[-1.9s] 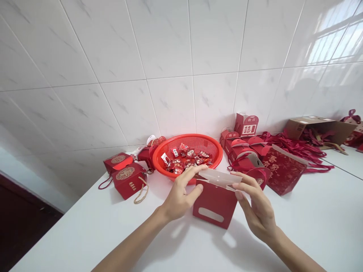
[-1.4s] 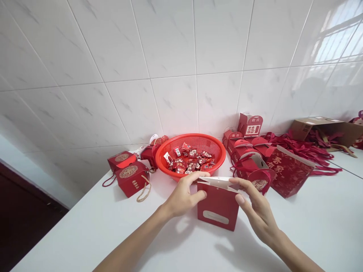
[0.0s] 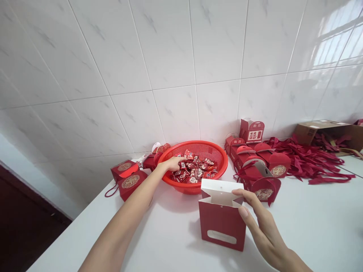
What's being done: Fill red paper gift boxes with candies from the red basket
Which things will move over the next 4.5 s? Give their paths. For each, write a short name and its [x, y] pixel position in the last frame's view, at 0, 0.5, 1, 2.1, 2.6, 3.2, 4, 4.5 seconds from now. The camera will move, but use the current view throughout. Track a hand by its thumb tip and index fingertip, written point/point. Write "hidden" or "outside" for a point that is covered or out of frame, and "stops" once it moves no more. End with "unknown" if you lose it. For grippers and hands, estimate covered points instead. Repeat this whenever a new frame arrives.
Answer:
handful of red wrapped candies: hidden hidden [183, 156] [216, 175] [227, 238] stops
left hand: [176, 170]/[188, 160] [183, 173]/[191, 165] [185, 156]/[185, 158] [218, 178]/[221, 182] [202, 174]/[207, 172] [176, 180]/[186, 173] [177, 186]/[180, 182] [179, 181]/[178, 180]

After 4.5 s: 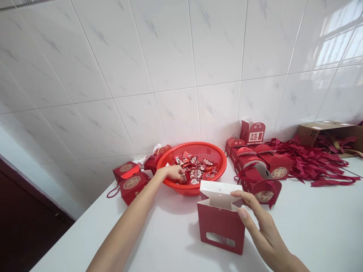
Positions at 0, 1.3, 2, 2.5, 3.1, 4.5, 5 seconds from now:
red paper gift bag with oval window: [221, 219] [221, 221] [222, 223] [222, 223] [222, 221] [293, 180] [293, 182]
handful of red wrapped candies: [184, 178] [207, 175] [225, 203] [228, 204] hidden hidden hidden
left hand: [179, 182]/[178, 181] [222, 183]/[224, 185] [216, 199]/[223, 201] [218, 195]/[221, 194] [218, 213]/[222, 187] [143, 171]/[143, 169] [140, 187]/[137, 170]
right hand: [241, 207]/[232, 196] [240, 207]/[231, 194] [240, 206]/[231, 194] [239, 207]/[231, 195] [240, 207]/[231, 193] [306, 166]/[303, 170] [306, 174]/[324, 158]

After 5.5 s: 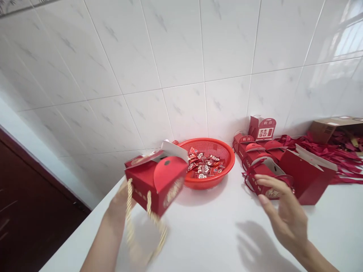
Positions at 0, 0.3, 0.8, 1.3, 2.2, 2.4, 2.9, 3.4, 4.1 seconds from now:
red gift box with gold rope handles: [157, 180] [228, 215] [219, 213] [218, 215] [224, 211] [224, 212] [217, 211] stops
left hand: [140, 177]/[153, 162] [215, 243]/[206, 182] [226, 235]/[221, 195] [204, 202]/[210, 187] [203, 211]/[219, 203] [209, 212]/[224, 212] [205, 169]/[209, 169] [203, 176]/[208, 170] [195, 158]/[200, 159]
right hand: [261, 195]/[261, 182] [258, 214]/[251, 185] [225, 216]/[219, 198] [231, 209]/[224, 194] [236, 199]/[231, 193] [234, 199]/[230, 191] [230, 211]/[226, 191] stops

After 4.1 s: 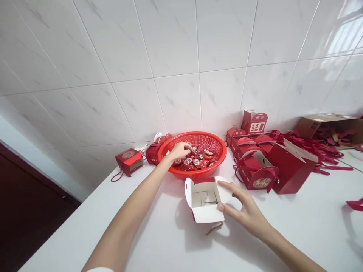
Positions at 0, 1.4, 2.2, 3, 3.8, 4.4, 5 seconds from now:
handful of red wrapped candies: hidden hidden [207, 153] [206, 151] [203, 196] [208, 197] [208, 197]
left hand: [188, 151]/[193, 152] [210, 162]/[209, 159] [207, 164]/[206, 161] [203, 158]/[208, 152] [217, 198]/[218, 181] [207, 177]/[211, 176] [204, 216]/[205, 190]
right hand: [218, 202]/[215, 182] [218, 203]/[215, 182] [218, 204]/[215, 182] [217, 205]/[214, 183] [217, 204]/[214, 182] [218, 202]/[216, 180] [223, 204]/[221, 178]

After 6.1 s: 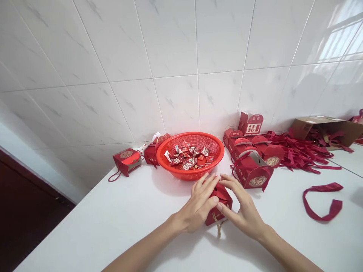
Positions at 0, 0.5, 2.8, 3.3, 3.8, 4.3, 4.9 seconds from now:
red gift box with gold rope handles: [218, 204] [223, 204] [288, 169] stops
red gift box with red ribbon handles: [150, 155] [150, 155] [150, 155] [152, 157] [148, 172] [206, 209] [208, 207]
left hand: [219, 196]/[219, 177] [218, 199]/[221, 184] [118, 224]/[123, 217] [159, 145]/[158, 152] [147, 161]/[148, 154] [199, 230]/[211, 233] [211, 214]/[217, 201]
right hand: [217, 202]/[216, 185] [223, 207]/[217, 188] [249, 185]/[245, 174] [229, 202]/[223, 198] [225, 203]/[217, 197] [215, 220]/[204, 208] [214, 214]/[216, 188]

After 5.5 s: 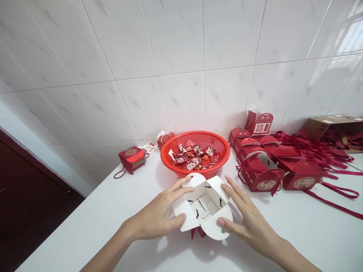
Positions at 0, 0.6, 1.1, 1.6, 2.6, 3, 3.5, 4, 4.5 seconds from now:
handful of red wrapped candies: hidden hidden hidden hidden [210, 149] [215, 155] [215, 141] [206, 200] [204, 208]
left hand: [181, 217]/[195, 192] [193, 183]/[195, 178] [212, 152]/[209, 149] [209, 158]/[207, 156] [216, 153]/[210, 155] [222, 153]/[219, 156] [221, 147]/[214, 148] [204, 200]/[199, 200] [202, 189]/[197, 192]

